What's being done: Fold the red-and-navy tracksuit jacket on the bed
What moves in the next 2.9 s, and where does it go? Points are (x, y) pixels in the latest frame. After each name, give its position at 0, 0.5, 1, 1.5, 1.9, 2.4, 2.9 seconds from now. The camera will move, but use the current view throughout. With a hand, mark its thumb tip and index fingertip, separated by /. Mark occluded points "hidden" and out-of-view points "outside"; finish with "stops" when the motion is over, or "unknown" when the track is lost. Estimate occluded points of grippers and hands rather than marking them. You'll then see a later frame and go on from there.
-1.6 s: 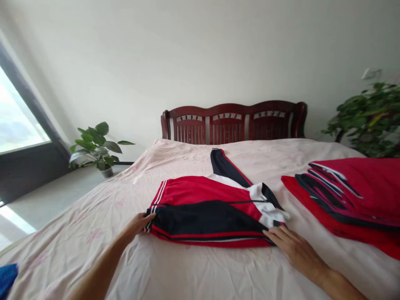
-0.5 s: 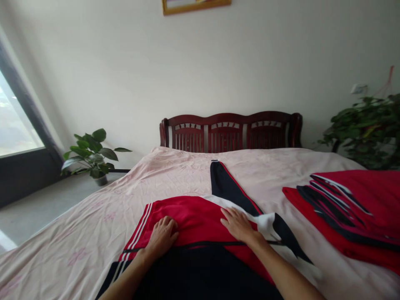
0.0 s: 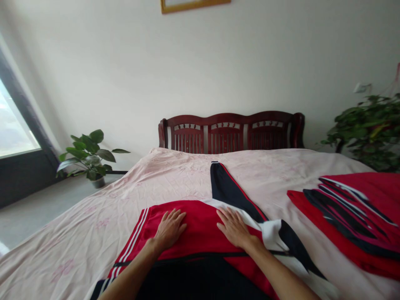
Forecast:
red-and-navy tracksuit jacket: (203, 253) (205, 249) (207, 247) (210, 249) (212, 255) (213, 251) (214, 259)
left hand: (184, 223)/(185, 213) (175, 225)/(174, 212) (158, 211)/(161, 199) (154, 220)/(156, 225) (155, 236)/(163, 230) (204, 236)/(206, 230) (160, 231)/(159, 232)
right hand: (219, 221)/(217, 209) (242, 198)/(245, 198) (243, 196)/(239, 193) (256, 209)/(245, 199) (254, 208)/(253, 210) (236, 198)/(233, 195) (237, 209)/(236, 216)

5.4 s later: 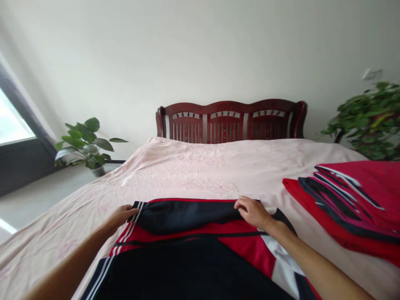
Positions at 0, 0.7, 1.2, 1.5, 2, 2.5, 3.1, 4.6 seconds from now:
red-and-navy tracksuit jacket: (197, 246) (194, 250) (202, 253) (200, 253) (203, 264) (200, 264) (202, 262) (201, 267)
left hand: (142, 209)/(137, 213) (134, 218)/(126, 223) unknown
right hand: (243, 208)/(237, 207) (242, 218)/(228, 216) (255, 214)/(242, 206) (242, 213)/(242, 201) (227, 235)/(223, 237) (221, 224)/(222, 223) (235, 235)/(225, 231) (229, 257)/(225, 256)

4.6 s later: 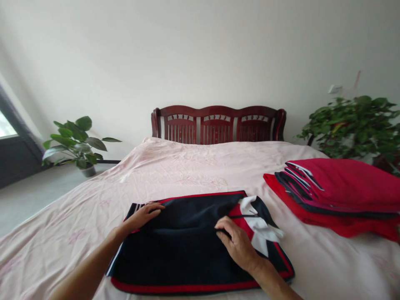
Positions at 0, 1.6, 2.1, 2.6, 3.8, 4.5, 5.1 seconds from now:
red-and-navy tracksuit jacket: (197, 240) (198, 241) (195, 247) (196, 247) (192, 235) stops
left hand: (160, 210)/(165, 209) (135, 213)/(124, 215) (128, 216)/(127, 225) (116, 221)/(114, 230) (125, 224)/(124, 221) (139, 226)/(140, 215) (138, 227)/(139, 221)
right hand: (219, 229)/(215, 228) (285, 233)/(281, 233) (278, 247)/(277, 245) (226, 238)/(220, 231) (144, 230)/(143, 221) (209, 219)/(212, 208) (219, 214)/(216, 211)

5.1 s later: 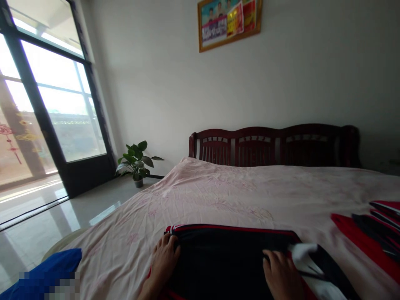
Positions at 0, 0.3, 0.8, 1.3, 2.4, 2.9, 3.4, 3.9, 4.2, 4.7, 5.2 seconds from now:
red-and-navy tracksuit jacket: (234, 265) (234, 265) (232, 271) (230, 268) (233, 288) (233, 288) (243, 289) (241, 288) (244, 285) (264, 291) (273, 297)
left hand: (177, 246)/(178, 241) (176, 245)/(175, 243) (270, 269)/(272, 257) (268, 280)/(272, 273) (183, 248)/(187, 239) (159, 240)/(160, 237) (167, 256)/(163, 254) (169, 249)/(162, 251) (173, 251)/(168, 253) (205, 237)/(203, 221) (275, 275)/(259, 249)
right hand: (265, 258)/(261, 253) (274, 265)/(270, 263) (283, 228)/(283, 225) (279, 231)/(281, 226) (256, 258)/(257, 244) (257, 259)/(255, 245) (257, 260)/(256, 245) (248, 253)/(250, 241) (198, 243)/(200, 228) (213, 228)/(196, 221) (259, 252)/(251, 244)

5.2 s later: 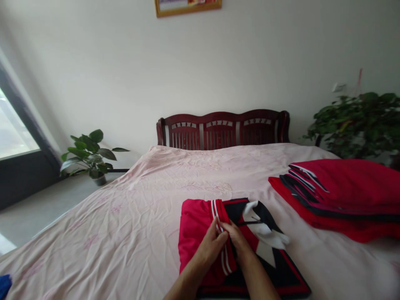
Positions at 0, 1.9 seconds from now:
left hand: (228, 230)/(219, 214) (246, 252)/(243, 228)
right hand: (218, 216)/(214, 212) (246, 214)/(230, 216)

